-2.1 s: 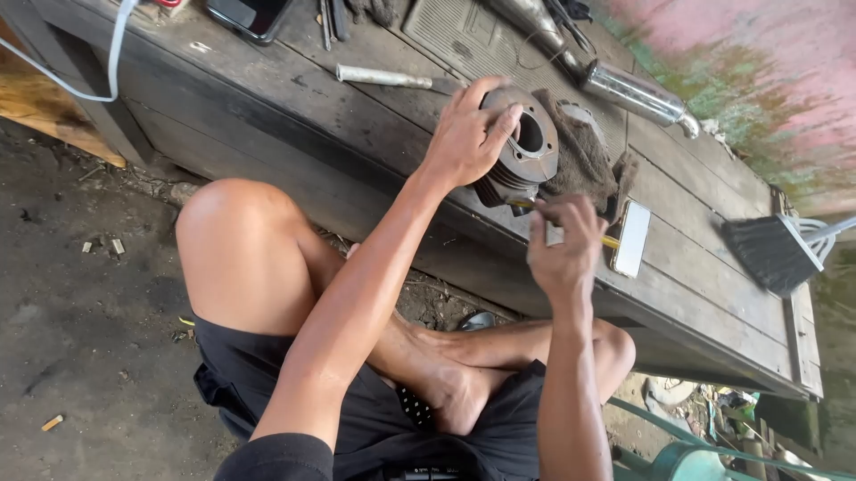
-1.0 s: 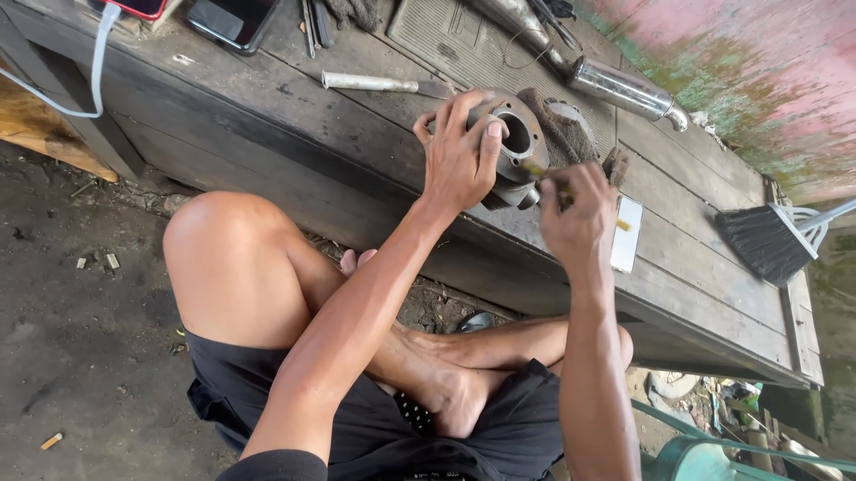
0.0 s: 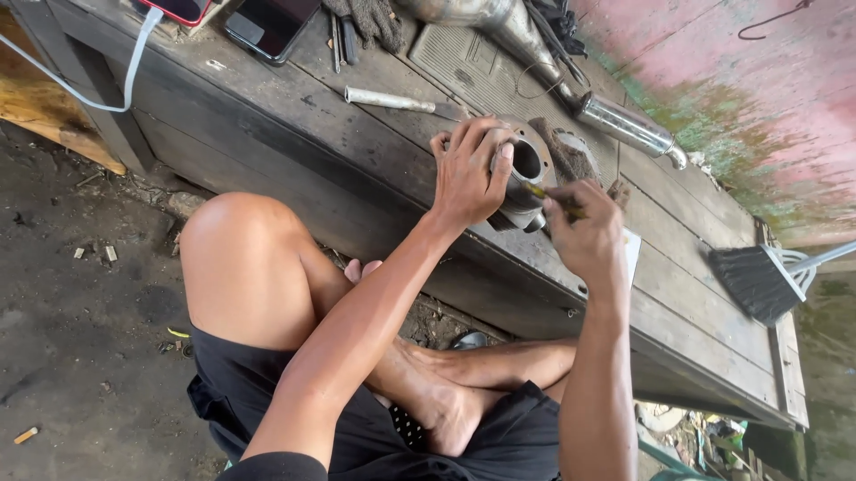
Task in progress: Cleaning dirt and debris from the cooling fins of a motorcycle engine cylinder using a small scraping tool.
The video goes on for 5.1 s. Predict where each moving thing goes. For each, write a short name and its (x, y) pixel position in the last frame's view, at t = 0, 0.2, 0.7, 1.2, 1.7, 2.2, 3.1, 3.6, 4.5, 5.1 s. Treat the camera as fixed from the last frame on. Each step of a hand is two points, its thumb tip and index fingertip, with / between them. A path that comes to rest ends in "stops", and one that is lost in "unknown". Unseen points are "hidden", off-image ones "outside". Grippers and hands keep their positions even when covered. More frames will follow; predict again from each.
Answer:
small yellow-handled brush: (575, 212) (594, 208) (596, 214) (592, 229) (574, 248) (567, 256) (540, 267) (554, 258) (575, 243) (574, 240)
left hand: (505, 144)/(514, 141) (505, 142)/(515, 141) (507, 146)/(511, 152) (511, 145)/(512, 159) (515, 145)/(518, 157) (528, 157)/(508, 162) (525, 157)/(515, 165) (526, 159)/(513, 168) (524, 158)/(516, 161) (525, 151)/(507, 169)
right hand: (546, 199)/(544, 200) (574, 196)/(570, 196) (580, 200)/(580, 198) (585, 219)/(586, 212) (554, 233)/(555, 228) (559, 242)/(562, 240) (543, 250)/(547, 250) (552, 239)/(557, 240) (550, 234)/(546, 240) (544, 231)/(540, 237)

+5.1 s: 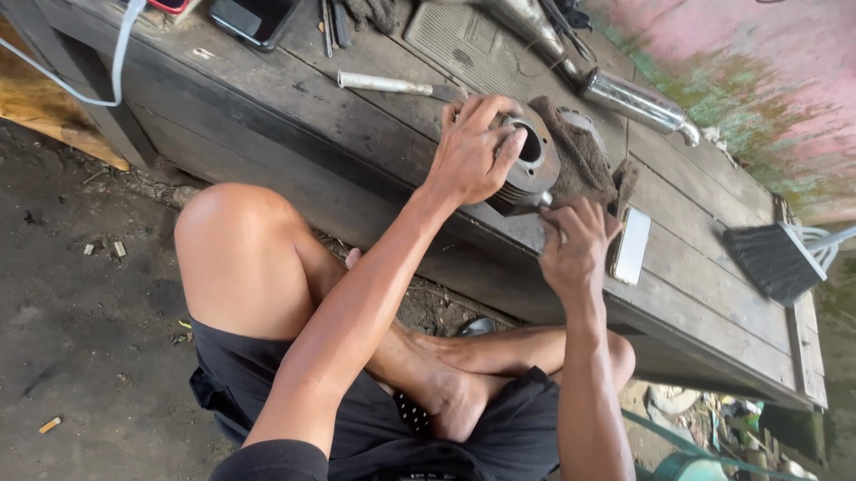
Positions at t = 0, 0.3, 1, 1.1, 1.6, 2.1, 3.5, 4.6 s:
small yellow-handled brush: (578, 223) (584, 217) (588, 217) (589, 214) (588, 211) (582, 214) (555, 243) (542, 243)
left hand: (523, 130)/(506, 151) (523, 129)/(504, 152) (521, 131)/(508, 148) (521, 129)/(508, 147) (521, 131)/(506, 148) (521, 132)/(509, 149) (523, 135)/(523, 140) (518, 148)/(516, 159)
right hand: (547, 215)/(542, 221) (549, 210)/(545, 217) (560, 208)/(553, 212) (561, 208)/(557, 212) (561, 204)/(553, 210) (551, 214)/(542, 217) (530, 229)/(529, 231) (515, 227)/(515, 227)

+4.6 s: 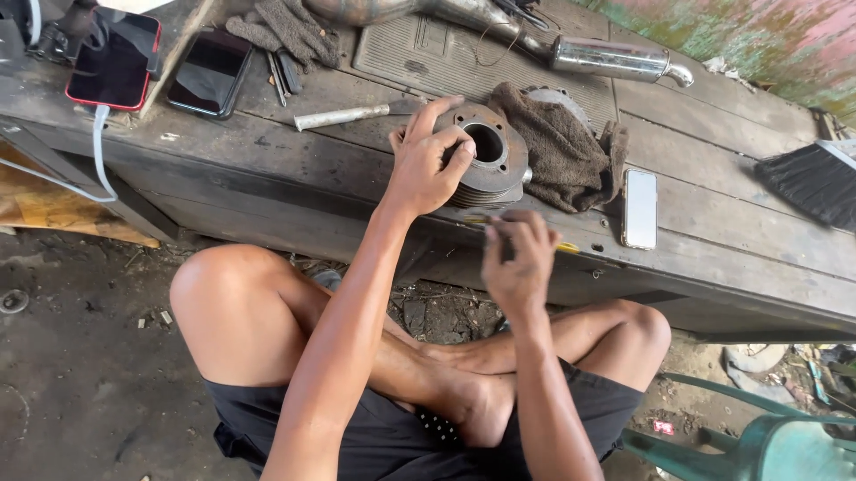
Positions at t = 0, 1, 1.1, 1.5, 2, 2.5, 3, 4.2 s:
small yellow-handled brush: (522, 234) (561, 247) (555, 245) (542, 239) (484, 239) (499, 248) (519, 248) (509, 236)
right hand: (491, 224)/(491, 224) (548, 234)/(545, 230) (535, 234)/(540, 237) (520, 224)/(523, 225) (460, 235)/(466, 233) (478, 239)/(482, 240) (501, 235)/(503, 235) (490, 226)/(491, 224)

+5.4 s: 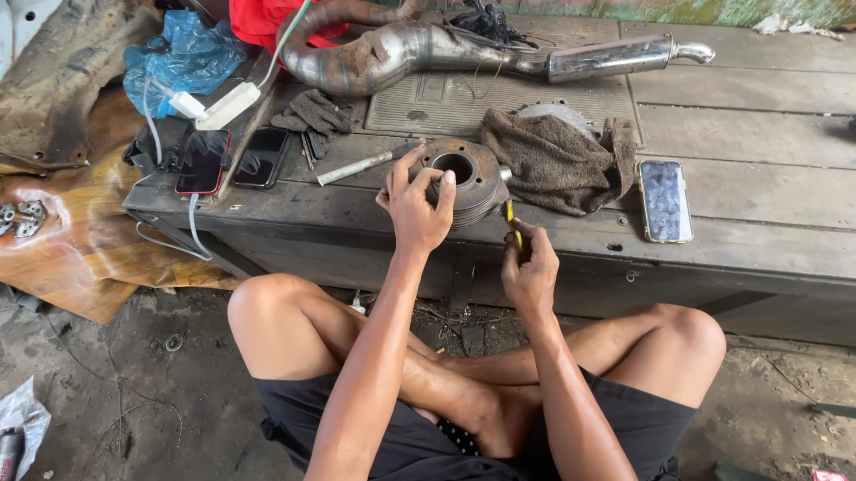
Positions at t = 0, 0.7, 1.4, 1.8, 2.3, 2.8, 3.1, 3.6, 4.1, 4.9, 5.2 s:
small yellow-handled brush: (515, 232) (509, 236) (515, 239) (516, 241) (507, 248) (485, 259) (524, 250) (523, 251) (518, 245) stops
right hand: (513, 237)/(514, 225) (510, 243)/(507, 230) (516, 248)/(509, 241) (517, 246)/(513, 236) (506, 252)/(502, 250) (482, 262)/(475, 256) (517, 251)/(514, 249) (507, 251)/(499, 239) (500, 250)/(490, 238) (494, 251)/(484, 243) (491, 249)/(480, 243)

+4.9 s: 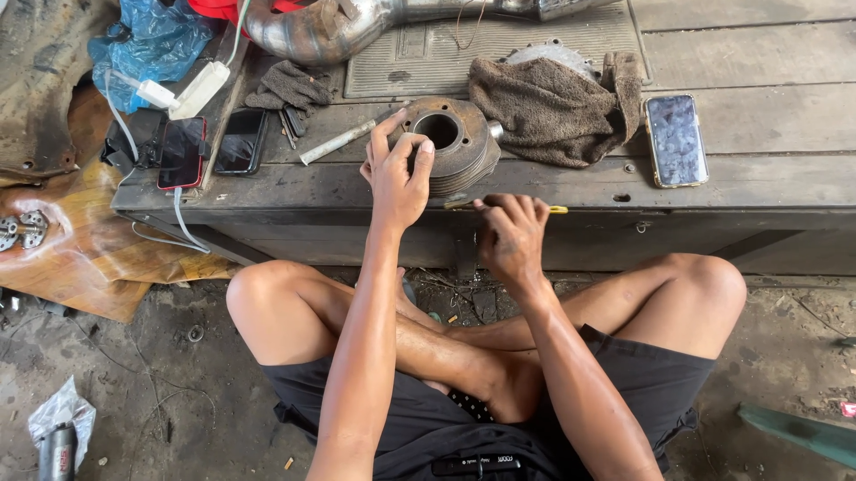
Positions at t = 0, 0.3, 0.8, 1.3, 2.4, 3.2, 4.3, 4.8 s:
small yellow-handled brush: (507, 207) (505, 208) (525, 178) (518, 186) (516, 194) (487, 214) (504, 204) (512, 204)
right hand: (489, 215)/(476, 207) (484, 213)/(472, 207) (505, 188)/(493, 187) (504, 195)/(484, 191) (497, 199)/(483, 195) (463, 216)/(457, 214) (488, 204)/(481, 199) (495, 206)/(486, 198)

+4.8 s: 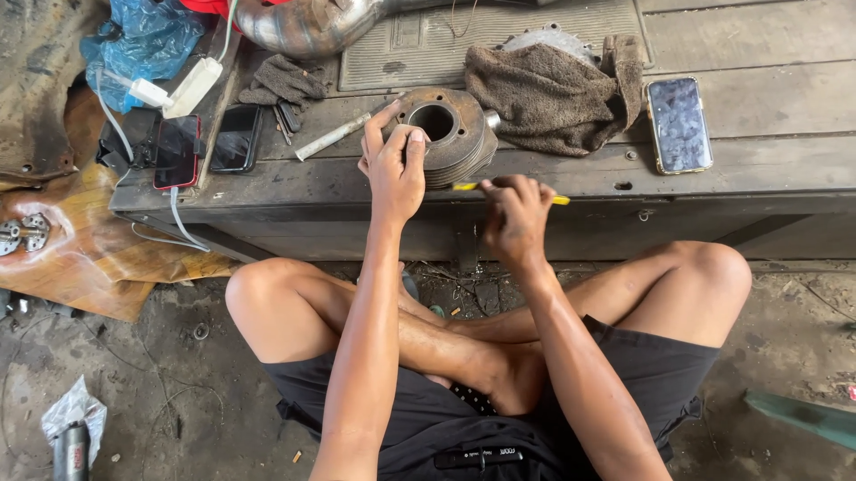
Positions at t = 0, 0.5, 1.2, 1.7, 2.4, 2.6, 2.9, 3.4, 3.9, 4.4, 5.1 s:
small yellow-handled brush: (511, 194) (523, 190) (507, 203) (480, 216) (503, 192) (476, 214) (520, 191) (524, 190) (504, 202) (485, 217) (512, 180)
right hand: (494, 196)/(485, 188) (511, 192)/(501, 181) (498, 197)/(495, 194) (471, 208)/(474, 207) (501, 187)/(502, 188) (465, 208)/(472, 205) (515, 185)/(518, 186) (521, 185)/(525, 181) (497, 197)/(504, 197) (477, 209)/(484, 208) (507, 179)/(509, 179)

